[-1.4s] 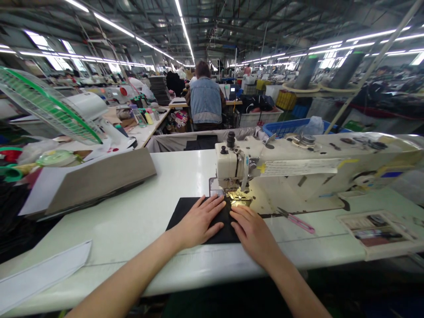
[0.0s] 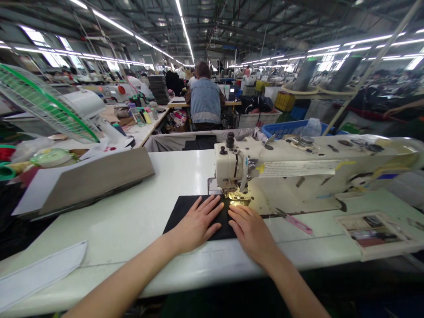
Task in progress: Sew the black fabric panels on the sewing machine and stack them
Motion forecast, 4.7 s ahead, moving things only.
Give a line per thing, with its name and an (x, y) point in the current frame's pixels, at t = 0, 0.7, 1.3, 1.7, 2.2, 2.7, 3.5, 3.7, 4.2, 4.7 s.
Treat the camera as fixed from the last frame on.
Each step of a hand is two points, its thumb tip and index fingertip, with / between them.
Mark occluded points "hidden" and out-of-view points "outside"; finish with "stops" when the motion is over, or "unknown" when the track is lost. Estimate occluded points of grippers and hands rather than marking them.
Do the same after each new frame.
black fabric panel: (200, 216) (199, 219) (198, 200) (196, 186) (196, 185) (188, 189) hidden hidden hidden hidden
olive fabric panel: (98, 177) (98, 177) (98, 177) (98, 177) (98, 177) (98, 177) (98, 177) (96, 181) (99, 179) (124, 185)
left hand: (220, 226)/(224, 205) (220, 252)/(235, 235) (220, 242)/(231, 223) (220, 217)/(226, 202) (220, 213)/(226, 198) (218, 216)/(211, 193) (158, 184)/(164, 182) (133, 180)/(135, 183) (125, 185)/(131, 173) (124, 203)/(143, 187)
right hand: (231, 220)/(225, 211) (240, 255)/(232, 236) (233, 229)/(226, 223) (231, 212)/(225, 208) (235, 223)/(228, 212) (234, 226)/(228, 216) (231, 232)/(228, 218) stops

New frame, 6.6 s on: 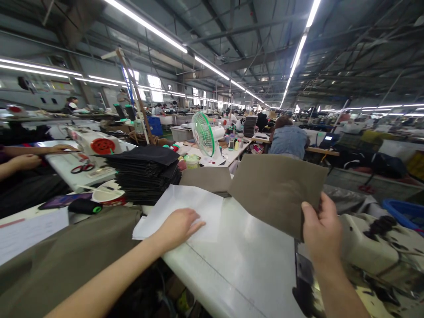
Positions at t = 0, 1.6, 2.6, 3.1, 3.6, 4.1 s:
stack of olive fabric panels: (206, 179) (208, 179) (211, 167) (211, 163) (205, 173) (207, 179)
white interlining sheet: (182, 212) (164, 224) (164, 224) hidden hidden hidden
white interlining sheet: hidden hidden (216, 180) (213, 179) (185, 231) (192, 238)
left hand: (203, 223)/(200, 221) (208, 193)/(208, 193) (216, 189)/(214, 186) (211, 189)/(214, 191) (195, 259)/(196, 252) (206, 190)/(211, 174)
right hand: (304, 200)/(311, 189) (227, 171)/(227, 172) (232, 156)/(230, 159) (232, 151)/(230, 153) (222, 161)/(220, 164) (224, 166)/(223, 168)

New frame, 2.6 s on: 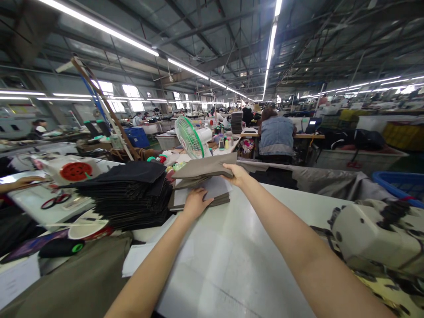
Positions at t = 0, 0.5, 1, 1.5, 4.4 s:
stack of olive fabric panels: (202, 175) (201, 171) (197, 183) (200, 189) (199, 183)
white interlining sheet: (211, 188) (206, 188) (184, 256) (192, 264) (192, 264)
left hand: (212, 197)/(210, 194) (207, 199)/(211, 200) (200, 286)/(200, 275) (201, 201)/(204, 182) (205, 188)/(209, 174)
right hand: (223, 159)/(222, 162) (223, 153)/(221, 156) (213, 166)/(212, 169) (216, 170)/(216, 172) unknown

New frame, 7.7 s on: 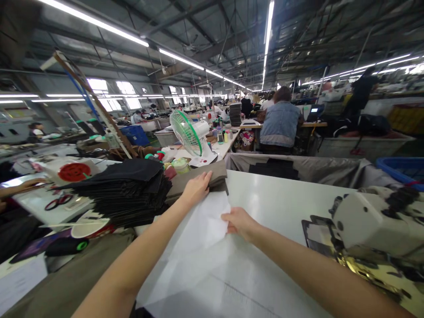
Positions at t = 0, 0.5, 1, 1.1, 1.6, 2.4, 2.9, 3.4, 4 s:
stack of olive fabric panels: (197, 181) (202, 185) (219, 195) (221, 195) (234, 189) (233, 184) (230, 183) (233, 199) (235, 201)
white interlining sheet: (199, 228) (206, 272) stops
left hand: (206, 188)/(211, 173) (189, 183)/(179, 185) unknown
right hand: (217, 210)/(218, 212) (222, 177)/(222, 180) (239, 187)/(241, 191) (241, 187)/(241, 191) (254, 183)/(253, 186) (254, 193)/(254, 184) (253, 187)/(255, 172) (273, 200)/(274, 175) (265, 163)/(267, 169)

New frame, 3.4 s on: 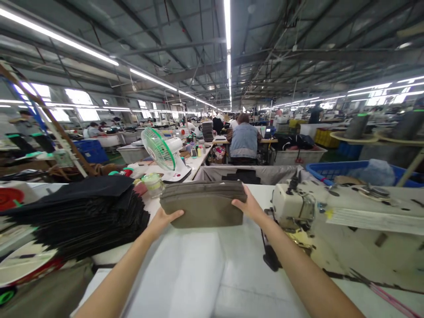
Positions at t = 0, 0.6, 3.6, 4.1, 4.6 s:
right hand: (232, 198)/(234, 181) (225, 172)/(227, 177) unknown

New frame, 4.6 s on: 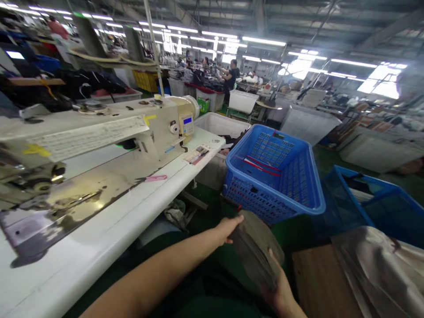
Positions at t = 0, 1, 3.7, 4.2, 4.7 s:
stack of olive fabric panels: (257, 252) (262, 238) hidden hidden (169, 291)
left hand: (246, 217)/(239, 224) (265, 227)/(270, 207) unknown
right hand: (253, 240)/(250, 237) (285, 246)/(280, 208) unknown

